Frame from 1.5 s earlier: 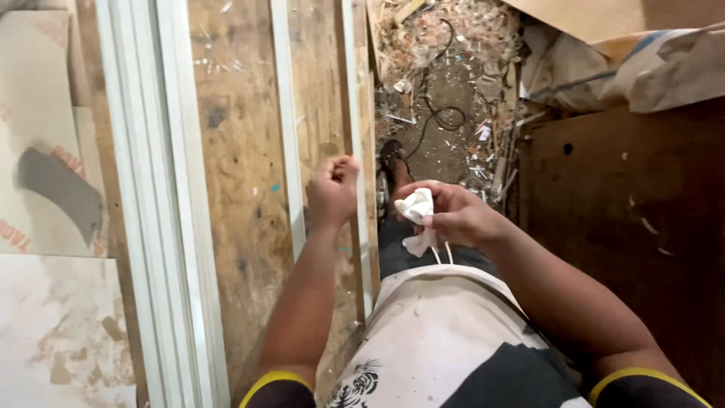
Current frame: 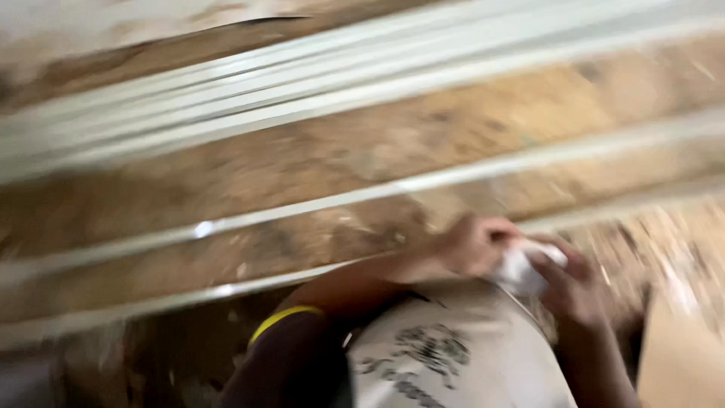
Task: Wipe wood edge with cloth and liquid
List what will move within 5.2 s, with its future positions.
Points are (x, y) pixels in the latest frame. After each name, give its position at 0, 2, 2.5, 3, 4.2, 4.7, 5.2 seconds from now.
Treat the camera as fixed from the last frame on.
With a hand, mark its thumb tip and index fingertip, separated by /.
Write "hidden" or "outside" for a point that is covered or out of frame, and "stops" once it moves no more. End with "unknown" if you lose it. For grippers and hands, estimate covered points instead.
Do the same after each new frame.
white cloth: (523, 267) (417, 325) (397, 344) (426, 336) (631, 402) (622, 399) outside
clear plastic bottle with black cap: hidden outside (84, 245) (306, 223) (606, 351) (616, 339) (607, 340)
left hand: (518, 249)/(524, 248) (29, 244)/(19, 237) unknown
right hand: (534, 251)/(527, 253) (437, 310)/(437, 316) (411, 330)/(413, 333) (428, 326)/(424, 322) (617, 400)/(626, 381) (638, 391)/(622, 383) (647, 392)/(626, 394)

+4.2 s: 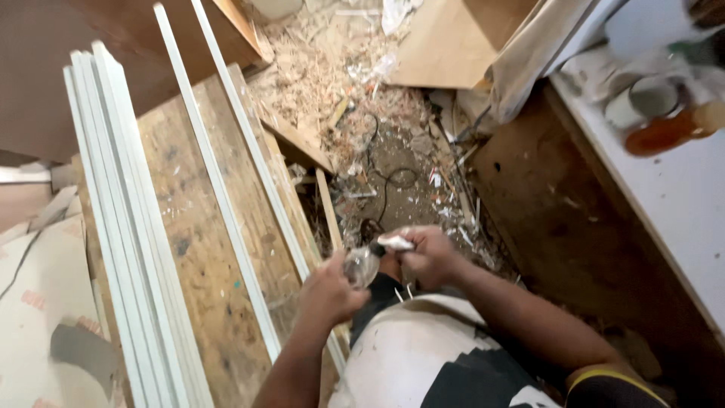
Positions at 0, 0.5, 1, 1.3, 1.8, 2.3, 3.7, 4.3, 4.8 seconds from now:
white cloth: (395, 243) (399, 243) (392, 247) (368, 245) (318, 233) (322, 226) (295, 253) (276, 209) (296, 209)
clear plastic bottle with black cap: (359, 267) (347, 262) (353, 260) (276, 261) (171, 319) stops
left hand: (365, 290)/(355, 265) (355, 286)/(336, 268) (359, 286)/(343, 266) (297, 280)/(284, 276) (197, 301)/(156, 315) (310, 286)/(290, 283) (318, 314)/(307, 316) (302, 311)/(302, 318) (310, 310)/(306, 314)
right hand: (395, 256)/(380, 248) (387, 234)/(387, 242) (376, 244)/(382, 260) (366, 219)/(360, 243) (297, 256)/(286, 250) (297, 246)/(300, 244) (298, 259)/(304, 260) (282, 212)/(283, 215) (277, 187)/(282, 191)

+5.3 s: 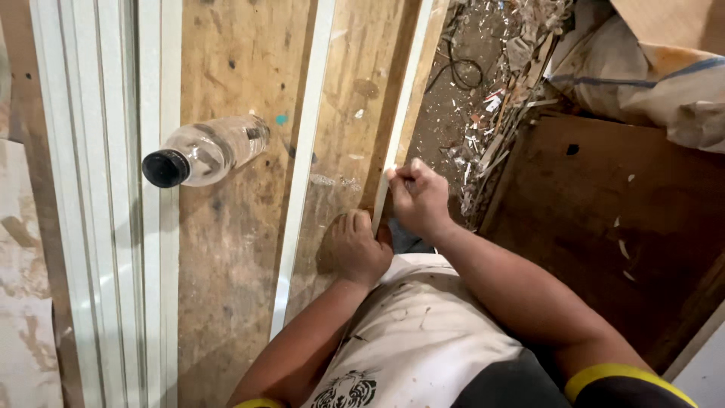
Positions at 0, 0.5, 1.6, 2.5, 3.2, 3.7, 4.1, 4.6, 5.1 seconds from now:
white cloth: (393, 173) (399, 151) (394, 158) hidden (398, 140) (391, 173) (396, 148) (402, 114) hidden
right hand: (392, 167)/(399, 178) (399, 159)/(400, 157) (398, 174)/(399, 177) (400, 158)/(403, 163) (399, 153)/(400, 154) (391, 171)/(396, 173) (391, 160)/(391, 160) (399, 122)/(401, 127) (400, 133)/(400, 137)

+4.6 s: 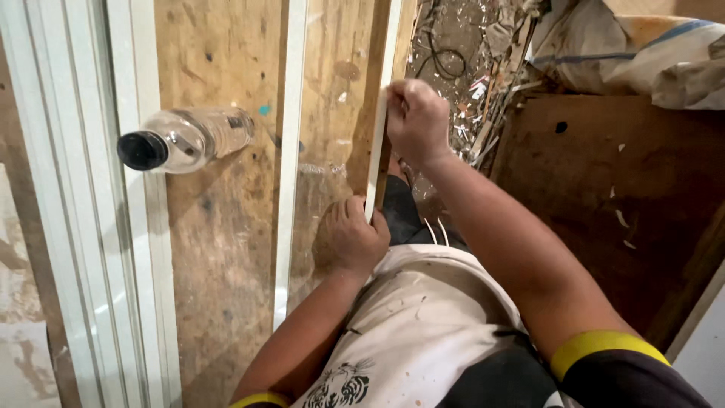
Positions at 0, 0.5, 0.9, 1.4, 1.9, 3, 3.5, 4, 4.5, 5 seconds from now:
white cloth: (387, 94) hidden hidden hidden hidden (388, 131) (393, 92) (387, 148) (388, 140) (403, 92)
right hand: (385, 103)/(387, 108) (387, 114)/(387, 118) (396, 81)/(391, 92) (409, 52)/(397, 61) (403, 45)/(398, 60) (382, 125)/(387, 128) (389, 97)/(392, 109) (386, 144)/(393, 154) (379, 141)/(388, 151) (408, 45)/(404, 47)

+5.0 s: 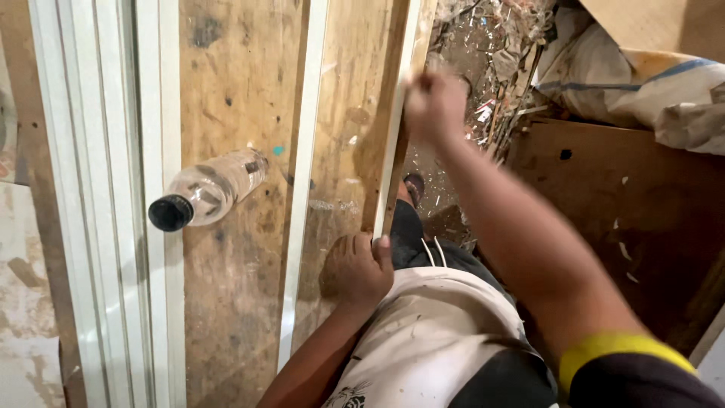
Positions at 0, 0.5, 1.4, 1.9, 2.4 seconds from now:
white cloth: (412, 135) (429, 87) (430, 88) hidden hidden
left hand: (383, 239)/(372, 245) (379, 225)/(379, 225) (392, 175)/(381, 165) (393, 172)/(388, 179) (389, 225)/(385, 211)
right hand: (417, 92)/(413, 96) (425, 25)/(417, 15) (423, 20)/(423, 22) (418, 85)/(413, 90) (407, 153)/(401, 151)

